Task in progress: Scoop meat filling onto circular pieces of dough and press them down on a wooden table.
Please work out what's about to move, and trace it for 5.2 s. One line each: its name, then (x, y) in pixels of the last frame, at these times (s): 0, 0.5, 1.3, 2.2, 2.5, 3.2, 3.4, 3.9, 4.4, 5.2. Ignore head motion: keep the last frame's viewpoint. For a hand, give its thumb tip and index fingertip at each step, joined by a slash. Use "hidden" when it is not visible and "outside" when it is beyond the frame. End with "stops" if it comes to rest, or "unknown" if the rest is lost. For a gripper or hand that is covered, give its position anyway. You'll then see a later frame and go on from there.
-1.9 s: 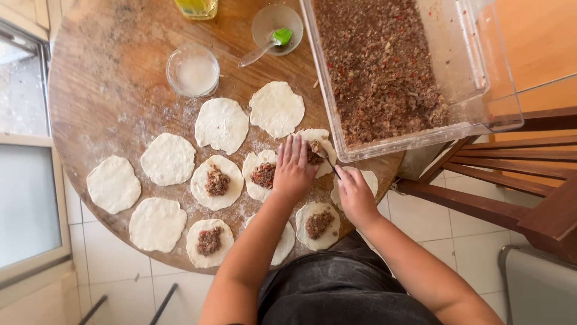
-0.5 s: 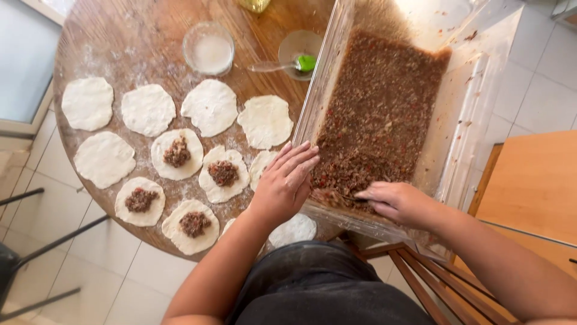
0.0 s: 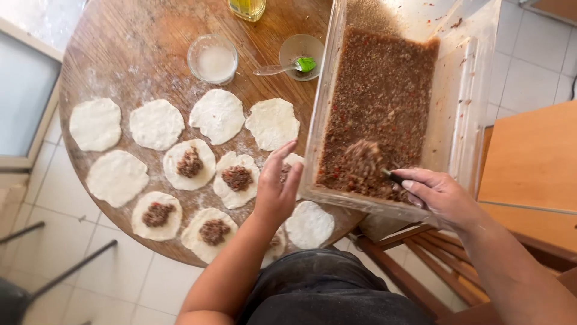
metal spoon with black handle: (384, 171) (300, 191) (284, 135) (386, 159) (379, 173) (369, 181) (374, 180) (373, 166) (263, 146) (232, 131)
left hand: (299, 164)/(294, 143) (248, 151)/(278, 151) (268, 128)/(265, 109) (318, 174)/(313, 138) (347, 174)/(345, 148) (348, 165)/(346, 147) (346, 164)/(344, 146) (313, 172)/(294, 142) (204, 137)/(237, 129) (219, 132)/(216, 114)
right hand: (408, 187)/(394, 175) (309, 208)/(307, 191) (282, 152)/(286, 136) (402, 177)/(397, 167) (388, 181)/(381, 183) (382, 183)/(373, 180) (386, 182)/(376, 181) (394, 176)/(380, 167) (282, 163)/(272, 148) (231, 143)/(233, 131)

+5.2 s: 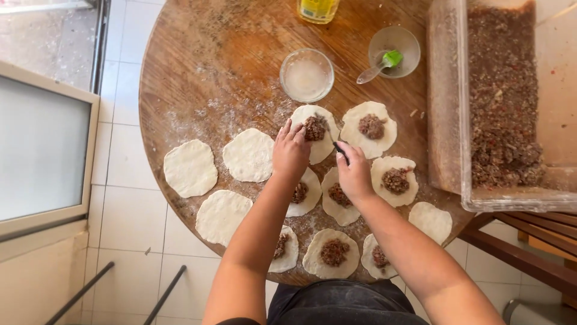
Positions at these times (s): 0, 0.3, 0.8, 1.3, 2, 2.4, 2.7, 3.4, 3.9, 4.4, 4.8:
metal spoon with black handle: (334, 144) (348, 148) (494, 106) (472, 153) (490, 167) (504, 171) (519, 168) (429, 165) (255, 212) (258, 203) (246, 211)
left hand: (310, 146)/(305, 128) (317, 138)/(307, 122) (480, 170)/(478, 145) (511, 156)/(517, 135) (509, 157)/(512, 140) (499, 159)/(501, 145) (495, 163)/(497, 146) (411, 197)/(361, 170) (247, 213)/(241, 201) (241, 208)/(234, 195) (234, 219)/(217, 196)
right hand: (337, 156)/(335, 142) (354, 164)/(349, 147) (501, 118)/(494, 109) (484, 156)/(480, 155) (503, 163)/(494, 165) (517, 171)/(506, 170) (541, 169)/(525, 166) (452, 171)/(437, 162) (263, 220)/(257, 211) (273, 209)/(275, 209) (261, 219)/(258, 212)

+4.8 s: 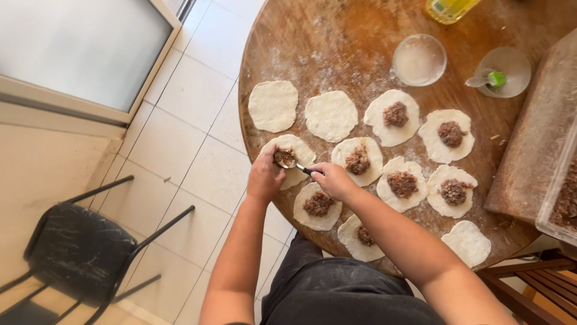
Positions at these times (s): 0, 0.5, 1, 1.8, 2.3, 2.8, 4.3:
metal spoon with black handle: (301, 167) (520, 164) (518, 156) (562, 218) (570, 225) (575, 226) (329, 134)
left hand: (281, 173)/(275, 145) (438, 177)/(447, 150) (564, 204)/outside outside outside outside (319, 127)/(316, 103)
right hand: (315, 178)/(310, 172) (535, 187)/(528, 167) (534, 158)/(525, 158) outside/(563, 217) outside/(576, 224) outside (336, 139)/(332, 134)

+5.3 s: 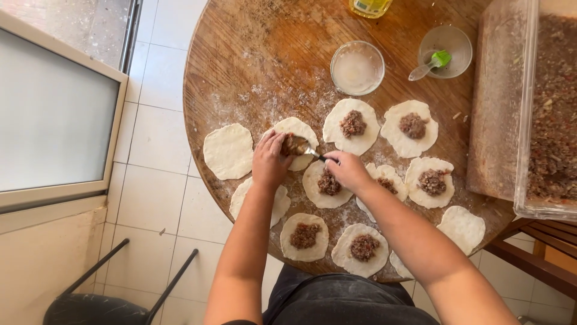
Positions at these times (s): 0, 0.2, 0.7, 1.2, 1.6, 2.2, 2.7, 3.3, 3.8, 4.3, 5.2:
metal spoon with black handle: (314, 153) (317, 154) (478, 156) (515, 158) (560, 173) outside (574, 152) (274, 156) (260, 149) (259, 152) (529, 141)
left hand: (293, 159)/(284, 133) (294, 160)/(279, 132) (393, 139)/(383, 121) (548, 171)/(561, 149) outside/(569, 154) outside (543, 187)/(503, 150) (267, 158)/(251, 140) (242, 146)/(240, 135) (242, 159)/(226, 136) (409, 167)/(402, 142)
right hand: (329, 161)/(325, 156) (328, 165)/(323, 159) (499, 177)/(489, 159) (532, 160)/(517, 158) outside/(564, 173) outside outside (285, 168)/(277, 158) (269, 158)/(269, 155) (269, 163)/(265, 154) (542, 162)/(540, 142)

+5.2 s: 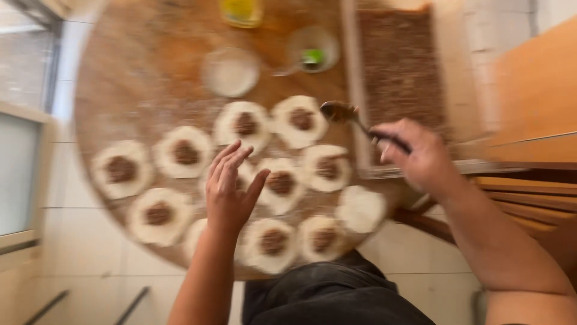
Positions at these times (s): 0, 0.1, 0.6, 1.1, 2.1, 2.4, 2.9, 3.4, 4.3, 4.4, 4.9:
metal spoon with black handle: (365, 129) (406, 122) (402, 150) (429, 150) (437, 151) (436, 146) (445, 169) (376, 226) (372, 230) (372, 227) (445, 134)
left hand: (272, 171)/(250, 148) (320, 180)/(308, 159) (408, 151)/(410, 134) (408, 149)/(407, 133) (443, 172)/(412, 151) (444, 183)/(417, 128) (373, 193)/(368, 183) (379, 225)/(376, 207) (344, 228)/(342, 201) (343, 227)/(340, 203) (427, 211)/(428, 195)
right hand: (378, 146)/(375, 128) (426, 132)/(416, 124) (413, 148)/(404, 149) (446, 149)/(435, 148) (451, 150)/(437, 149) (458, 142)/(444, 143) (473, 173)/(454, 166) (389, 233)/(382, 226) (387, 242)/(379, 232) (388, 240)/(381, 230) (464, 144)/(455, 136)

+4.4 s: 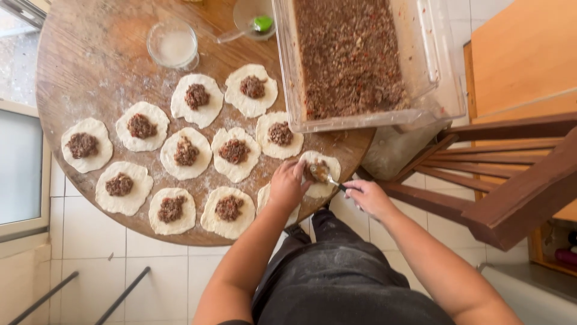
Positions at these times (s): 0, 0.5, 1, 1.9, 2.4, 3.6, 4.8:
metal spoon with black handle: (335, 182) (395, 74) (374, 104) (385, 87) (379, 89) (328, 189) (322, 178)
left hand: (309, 184)/(303, 160) (357, 147)/(354, 127) (350, 100)/(338, 81) (310, 101)/(294, 87) (278, 213)/(258, 190) (318, 184)/(312, 176) (285, 176)/(281, 158)
right hand: (350, 193)/(346, 185) (414, 83)/(407, 76) (386, 103)/(384, 102) (408, 84)/(395, 82) (401, 97)/(390, 87) (336, 200)/(334, 192) (334, 188)/(329, 179)

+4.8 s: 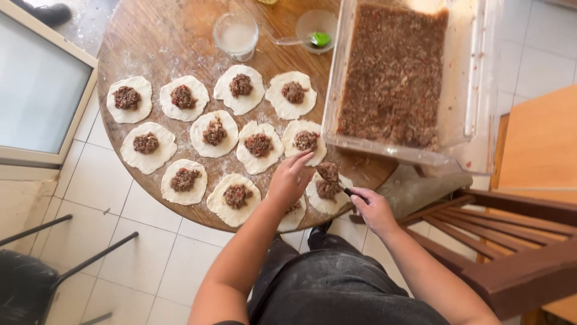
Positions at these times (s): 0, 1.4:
metal spoon with black handle: (343, 187) (330, 155)
left hand: (312, 173)/(313, 155) (302, 147)/(301, 121)
right hand: (353, 199)/(350, 190) (336, 163)/(336, 158)

